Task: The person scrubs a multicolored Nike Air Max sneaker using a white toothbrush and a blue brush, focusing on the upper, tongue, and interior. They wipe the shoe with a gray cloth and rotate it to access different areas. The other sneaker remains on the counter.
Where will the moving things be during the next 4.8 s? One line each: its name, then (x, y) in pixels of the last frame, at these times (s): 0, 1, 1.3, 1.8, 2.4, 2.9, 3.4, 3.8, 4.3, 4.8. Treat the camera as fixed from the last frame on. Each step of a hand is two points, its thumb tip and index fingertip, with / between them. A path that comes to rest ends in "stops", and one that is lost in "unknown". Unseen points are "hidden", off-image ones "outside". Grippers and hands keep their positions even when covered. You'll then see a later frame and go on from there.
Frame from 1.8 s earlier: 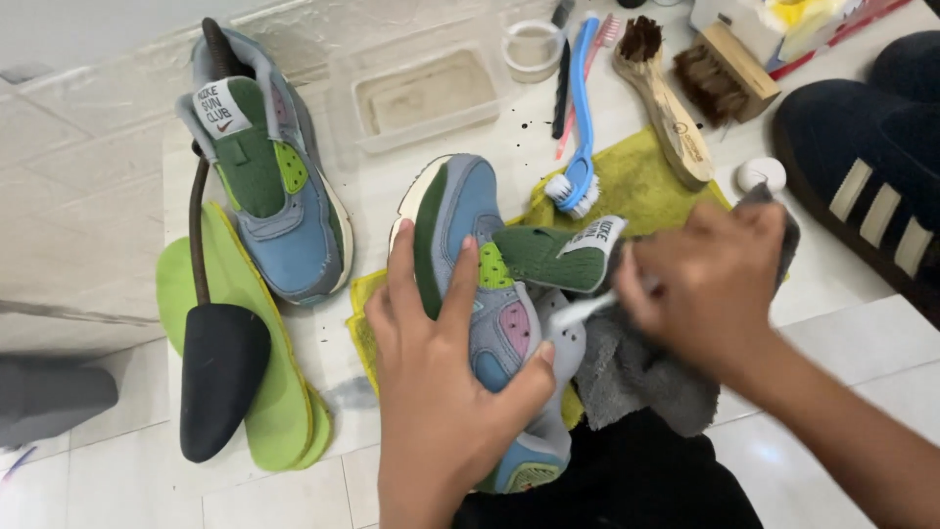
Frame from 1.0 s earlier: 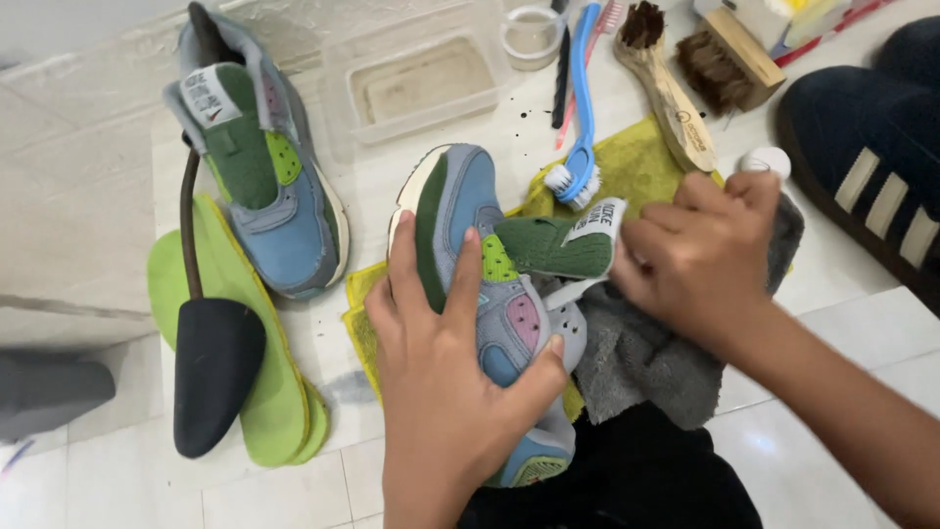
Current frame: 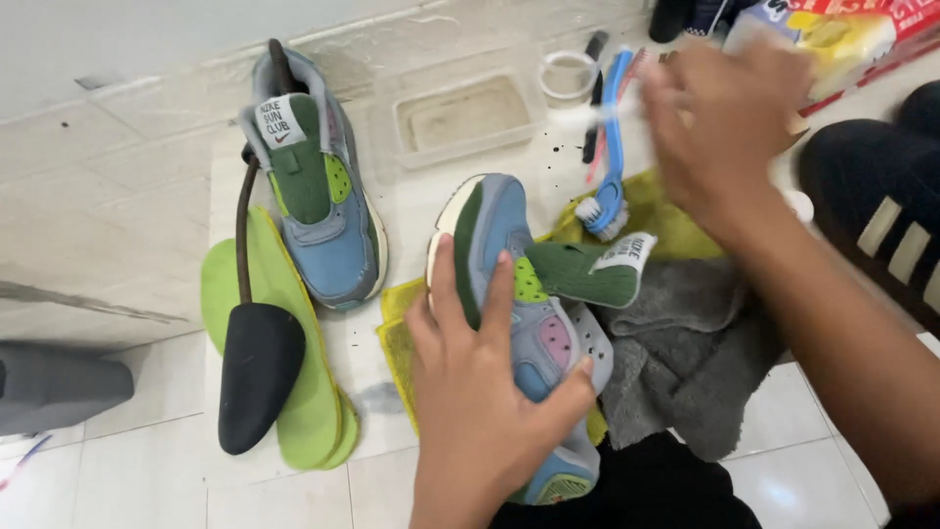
blue and green Nike sneaker: (521, 320) (514, 326) (508, 323) (534, 317) (545, 317) (546, 320) (534, 315) (533, 314) (534, 319) (459, 348)
white toothbrush: (617, 112) (491, 40) (669, 293) (615, 334) hidden hidden (636, 317) (610, 376) (601, 346) (590, 310)
left hand: (580, 370)/(510, 259) (565, 368)/(497, 260) (549, 360)/(488, 256) (598, 362)/(519, 259) (610, 363)/(528, 262) (603, 363)/(530, 262) (587, 361)/(525, 258) (590, 364)/(524, 258) (585, 363)/(523, 260) (415, 363)/(413, 289)
right hand: (648, 71)/(680, 105) (517, 31)/(520, 40) (723, 198)/(752, 263) (648, 280)/(660, 308) (615, 311)/(630, 322) (645, 298)/(660, 315) (655, 279)/(656, 306) (631, 316)/(638, 343) (631, 291)/(649, 306) (613, 244)/(653, 311)

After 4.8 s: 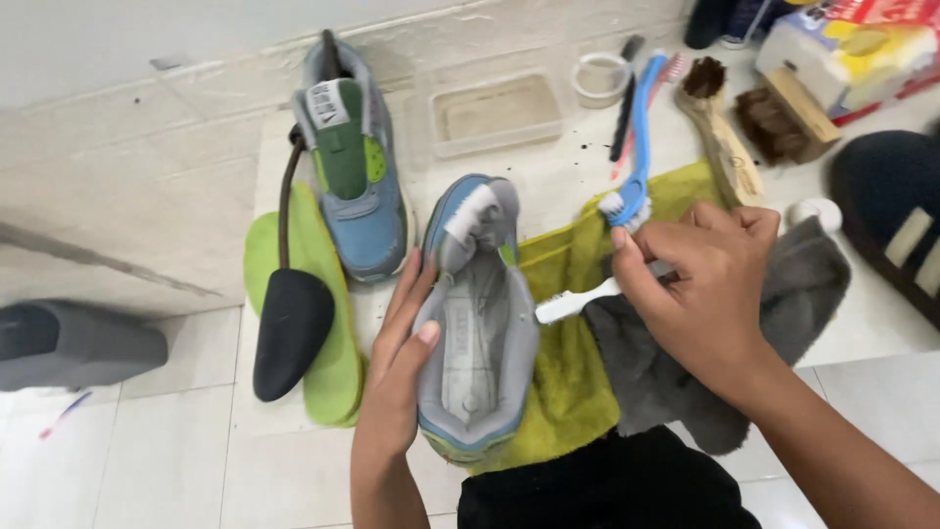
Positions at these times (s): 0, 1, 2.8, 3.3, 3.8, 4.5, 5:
blue and green Nike sneaker: (476, 316) (464, 311) hidden hidden (464, 309) (472, 309) (462, 290)
white toothbrush: (602, 291) (533, 100) (519, 282) (639, 109) (599, 178) (531, 296) (542, 324)
left hand: (435, 323)/(438, 260) (525, 391)/(488, 366) unknown
right hand: (629, 230)/(662, 295) (569, 88)/(559, 75) (510, 236)/(550, 257) (669, 45)/(676, 108) (635, 44)/(630, 23) (514, 237)/(560, 258) (546, 285)/(598, 294)

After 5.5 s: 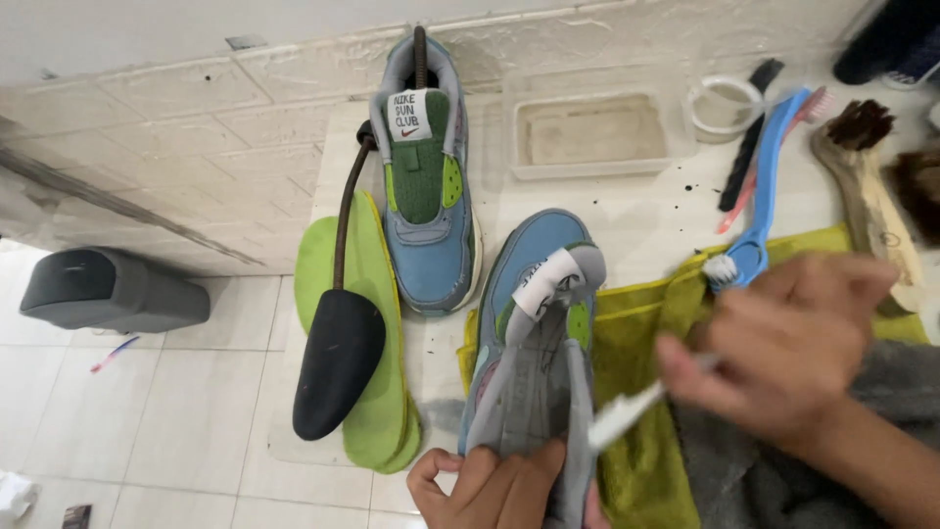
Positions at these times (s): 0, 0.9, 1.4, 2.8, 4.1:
blue and green Nike sneaker: (535, 364) (531, 388) (525, 396) (526, 383) (532, 377)
white toothbrush: (646, 397) (586, 496) (575, 503) (582, 489) (585, 492)
left hand: (578, 469)/(569, 452) (586, 499)/(535, 465) (584, 506)/(527, 476) (588, 501)/(535, 479) (595, 488)/(534, 480)
right hand: (658, 364)/(710, 378) (626, 367)/(715, 446) (615, 391)/(702, 443) (614, 407)/(699, 488) (630, 408)/(697, 478)

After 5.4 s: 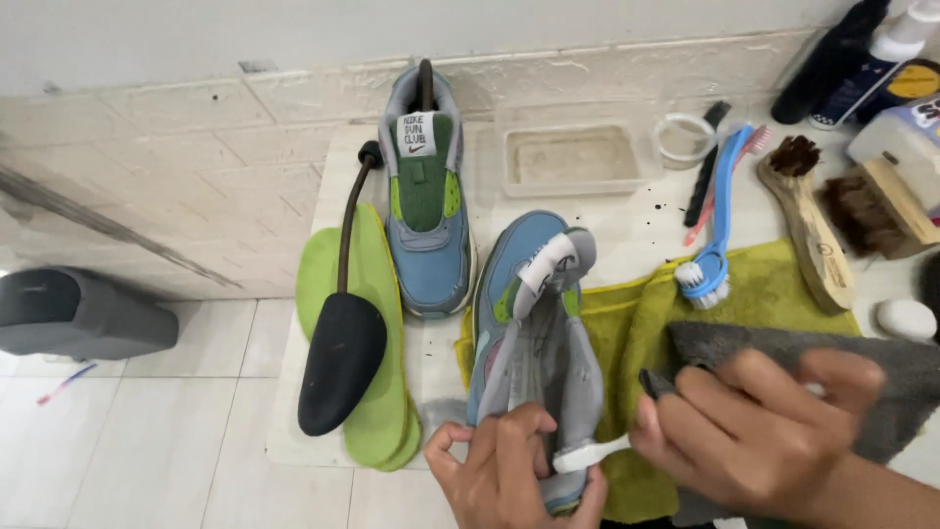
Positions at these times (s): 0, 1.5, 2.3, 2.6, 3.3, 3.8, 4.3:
white toothbrush: (609, 447) (609, 309) (614, 318) (607, 359) (598, 416) (646, 324) (648, 369)
left hand: (581, 451)/(551, 435) (586, 443)/(563, 394) (587, 447)/(566, 401) (584, 443)/(564, 406) (586, 450)/(554, 451) stops
right hand: (659, 373)/(708, 414) (632, 259)/(635, 303) (645, 230)/(715, 289) (651, 268)/(714, 335) (691, 300)/(719, 327) (687, 271)/(716, 296) (700, 303)/(749, 381)

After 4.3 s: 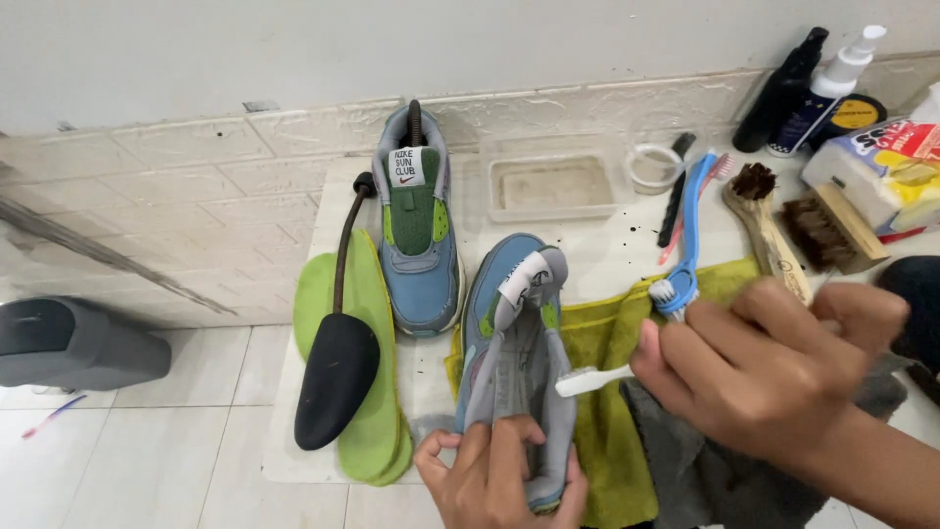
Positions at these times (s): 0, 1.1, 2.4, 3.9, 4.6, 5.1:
blue and green Nike sneaker: (515, 364) (589, 371) (637, 381) (666, 392) (660, 386) (648, 375)
white toothbrush: (614, 375) hidden (716, 415) (691, 394) (684, 387) (685, 386)
left hand: (567, 451)/(540, 457) (636, 408)/(595, 337) (690, 413)/(640, 346) (730, 430)/(659, 361) (727, 430)/(660, 361) (708, 425)/(653, 364)
right hand: (654, 314)/(701, 383) (852, 181)/(893, 256) (762, 357)/(771, 375) (701, 360)/(722, 383) (689, 361)/(713, 377) (696, 353)/(718, 378)

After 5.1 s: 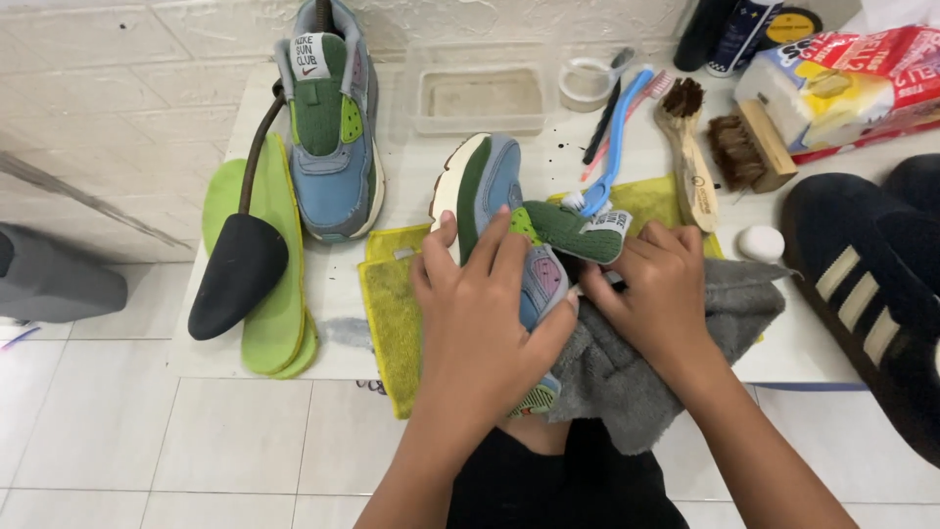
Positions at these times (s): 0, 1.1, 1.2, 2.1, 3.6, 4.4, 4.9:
blue and green Nike sneaker: (517, 262) (512, 249) (509, 251) (491, 257) (489, 258) (485, 260) (496, 255)
white toothbrush: (577, 289) (584, 287) (574, 330) hidden (586, 69) (582, 300) hidden
left hand: (565, 306)/(525, 254) (555, 292)/(523, 246) (554, 295)/(523, 249) (533, 314)/(513, 258) (526, 326)/(516, 260) (536, 309)/(406, 161) (543, 303)/(449, 172)
right hand: (590, 258)/(608, 281) (596, 284)/(623, 291) (576, 313)/(592, 325) (564, 314)/(578, 337) (620, 51)/(616, 49) (582, 301)/(606, 317) (565, 313)/(579, 327)

